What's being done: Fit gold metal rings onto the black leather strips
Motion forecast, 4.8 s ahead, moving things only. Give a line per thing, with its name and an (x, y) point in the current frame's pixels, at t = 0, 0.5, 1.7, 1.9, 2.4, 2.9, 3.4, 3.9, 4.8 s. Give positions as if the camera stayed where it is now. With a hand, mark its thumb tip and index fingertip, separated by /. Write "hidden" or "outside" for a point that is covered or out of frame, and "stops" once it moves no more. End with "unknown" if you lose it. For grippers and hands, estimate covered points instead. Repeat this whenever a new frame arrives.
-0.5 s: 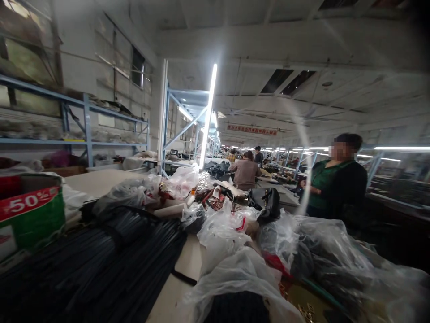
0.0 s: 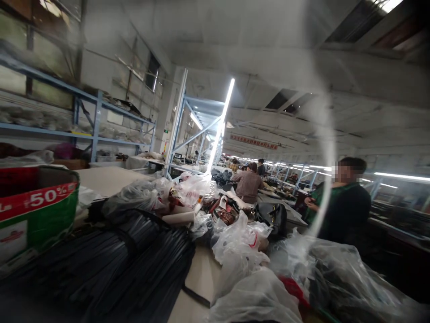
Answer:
black leather strip: hidden (283, 306) hidden hidden hidden outside outside outside outside

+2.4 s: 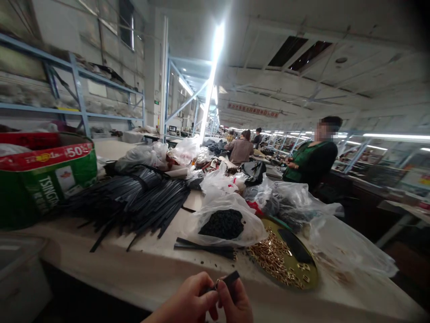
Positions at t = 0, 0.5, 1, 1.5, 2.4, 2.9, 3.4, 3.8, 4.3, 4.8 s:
black leather strip: (214, 289) (232, 253) (235, 241) (221, 250) (218, 237) (220, 230) (216, 240) (219, 243) (219, 249) (218, 255)
gold metal ring: (218, 284) (235, 253) (238, 241) hidden hidden hidden hidden hidden hidden hidden
small black loop: hidden hidden hidden hidden (235, 223) (230, 228) (225, 237) (223, 241) hidden hidden
left hand: (219, 294)/(215, 298) (237, 251)/(231, 258) (239, 240)/(234, 245) (222, 251)/(219, 255) (216, 240)/(216, 245) (219, 230)/(218, 237) (217, 241)/(218, 249) (218, 244)/(220, 253) unknown
right hand: (222, 282)/(220, 286) (242, 249)/(238, 259) (242, 239)/(238, 246) (224, 250)/(225, 256) (235, 227)/(234, 228) (231, 228)/(230, 231) (226, 235)/(225, 240) (225, 239)/(222, 243) unknown

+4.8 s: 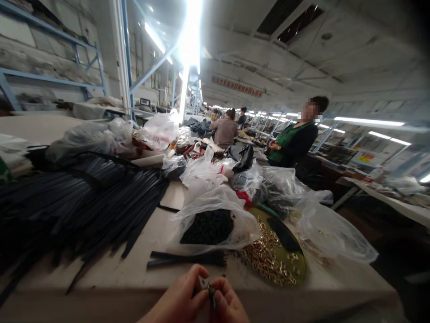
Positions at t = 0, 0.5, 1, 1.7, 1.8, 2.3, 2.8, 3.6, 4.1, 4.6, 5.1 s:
black leather strip: (207, 287) (205, 293) (207, 298) outside outside outside outside outside outside outside (206, 254)
gold metal ring: hidden (217, 289) hidden hidden hidden hidden hidden hidden hidden hidden (229, 254)
small black loop: hidden hidden (213, 295) outside outside outside outside hidden hidden hidden hidden
left hand: (206, 293)/(208, 281) (211, 294)/(204, 295) (206, 307)/(216, 309) outside outside outside outside unknown
right hand: (219, 297)/(210, 293) (214, 300)/(217, 291) (219, 287)/(225, 288) outside (216, 316)/outside (213, 320)/outside outside outside/(207, 318) (205, 243)/(200, 232) outside/(208, 317) (230, 261)/(227, 259)

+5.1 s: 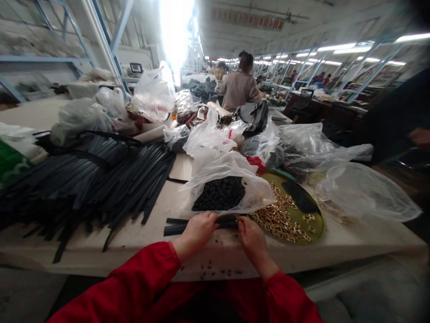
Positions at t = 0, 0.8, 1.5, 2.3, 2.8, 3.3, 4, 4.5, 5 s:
black leather strip: (216, 220) (200, 221) stops
black leather strip: hidden hidden (188, 234) (191, 242) (196, 252) (212, 223) (215, 237) (215, 240) (216, 248)
small black loop: hidden hidden hidden hidden hidden (234, 205) (228, 237) (229, 239) (229, 241)
left hand: (218, 227)/(216, 227) (167, 193)/(163, 191) (194, 237)/(193, 233) (212, 251)/(215, 256) (208, 233)/(212, 238) (214, 228)/(220, 230) (215, 242)/(220, 249) (219, 243)/(217, 247) (214, 252)/(213, 263)
right hand: (239, 226)/(236, 223) (223, 228)/(221, 216) (228, 248)/(222, 254) (237, 231)/(238, 236) (238, 197)/(237, 196) (235, 203)/(235, 208) (231, 238)/(229, 239) (219, 246)/(213, 243) (234, 242)/(227, 239)

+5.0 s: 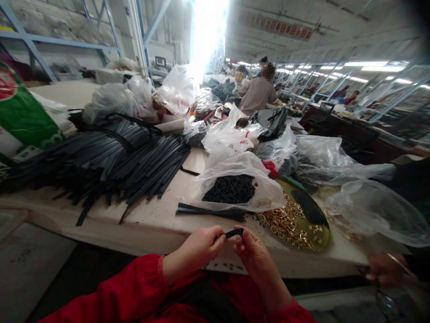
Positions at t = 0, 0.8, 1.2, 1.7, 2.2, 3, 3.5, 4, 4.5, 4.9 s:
gold metal ring: hidden hidden hidden hidden (262, 221) (236, 227) (230, 236) (228, 239) (226, 244) (223, 241)
left hand: (226, 237)/(223, 248) (234, 245)/(234, 247) (230, 235)/(225, 246) (232, 238)/(229, 250) (230, 232)/(231, 241) (224, 231)/(224, 243) (228, 240)/(227, 253) (229, 245)/(226, 252) (227, 245)/(221, 254) (224, 245)/(220, 252)
right hand: (245, 232)/(237, 229) (229, 245)/(230, 248) (255, 224)/(250, 230) (272, 216)/(271, 214) (267, 221)/(265, 220) (238, 228)/(235, 223) (234, 235)/(229, 229) (231, 240)/(231, 242) (234, 241)/(229, 248) (227, 246)/(228, 250)

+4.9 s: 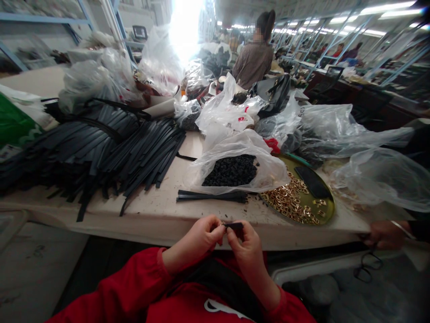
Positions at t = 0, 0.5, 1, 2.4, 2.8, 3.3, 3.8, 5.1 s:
black leather strip: (228, 225) (221, 220) (219, 205) (222, 204) (225, 209) (222, 219) (219, 223) (227, 243)
gold metal ring: (224, 224) hidden hidden hidden hidden hidden (229, 225) (242, 243)
small black loop: hidden hidden (240, 181) (228, 203) (230, 208) (227, 219) hidden (229, 244)
left hand: (225, 228)/(221, 235) (225, 221)/(227, 219) (219, 206)/(219, 212) (224, 207)/(227, 213) (226, 211)/(227, 216) (221, 219)/(223, 210) (225, 224)/(222, 223) (231, 249)/(227, 263)
right hand: (229, 228)/(230, 231) (234, 212)/(231, 219) (241, 183)/(239, 182) (232, 202)/(233, 197) (232, 209)/(232, 206) (238, 216)/(231, 219) (230, 226)/(233, 229) (234, 242)/(229, 241)

